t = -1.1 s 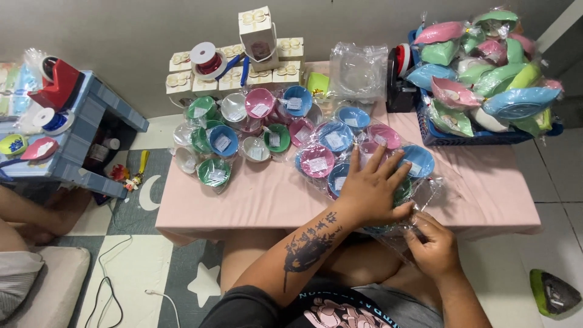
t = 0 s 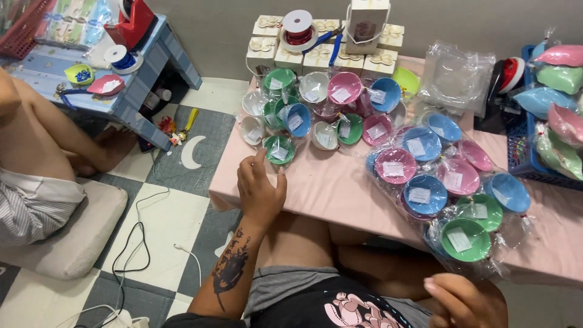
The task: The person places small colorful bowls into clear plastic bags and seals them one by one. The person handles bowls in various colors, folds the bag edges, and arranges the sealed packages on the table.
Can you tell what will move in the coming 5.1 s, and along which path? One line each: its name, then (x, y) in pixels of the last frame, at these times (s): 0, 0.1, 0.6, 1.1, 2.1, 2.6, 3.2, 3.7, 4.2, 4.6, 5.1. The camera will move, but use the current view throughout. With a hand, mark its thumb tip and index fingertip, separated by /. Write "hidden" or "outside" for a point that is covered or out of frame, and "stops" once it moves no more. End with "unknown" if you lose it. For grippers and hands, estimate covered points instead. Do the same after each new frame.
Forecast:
small green bowl in clear wrap: (279, 149) (279, 149) (289, 177) (354, 269) (526, 265) (523, 253) (531, 246) (522, 237) (502, 216) (503, 209) (511, 217)
left hand: (280, 175)/(265, 152) (283, 172)/(267, 147) (282, 188)/(282, 178) (349, 248)/(353, 256) (502, 271)/(501, 228) (526, 277)/(511, 234) (512, 246)/(500, 245) (527, 254)/(516, 253) (527, 256)/(518, 251) (511, 251)/(514, 236) (484, 219)/(499, 186)
right hand: (435, 309)/(432, 283) (409, 297)/(398, 271) (381, 267)/(373, 253) (370, 260)/(365, 236) (521, 291)/(541, 261) (510, 276)/(533, 250) (511, 268)/(544, 248) (507, 258)/(530, 235) (483, 236)/(501, 223) (487, 235)/(502, 222) (495, 230)/(512, 221)

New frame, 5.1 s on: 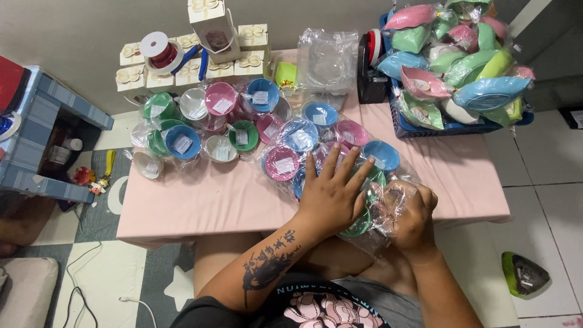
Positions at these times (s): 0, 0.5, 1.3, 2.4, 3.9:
left hand: (363, 192)/(369, 157) (364, 192)/(377, 161) (365, 196)/(380, 163) (371, 193)/(381, 159) (337, 225)/(343, 216)
right hand: (381, 197)/(390, 185) (380, 203)/(383, 187) (387, 179)/(391, 169) (395, 228)/(392, 218) (357, 232)/(363, 210)

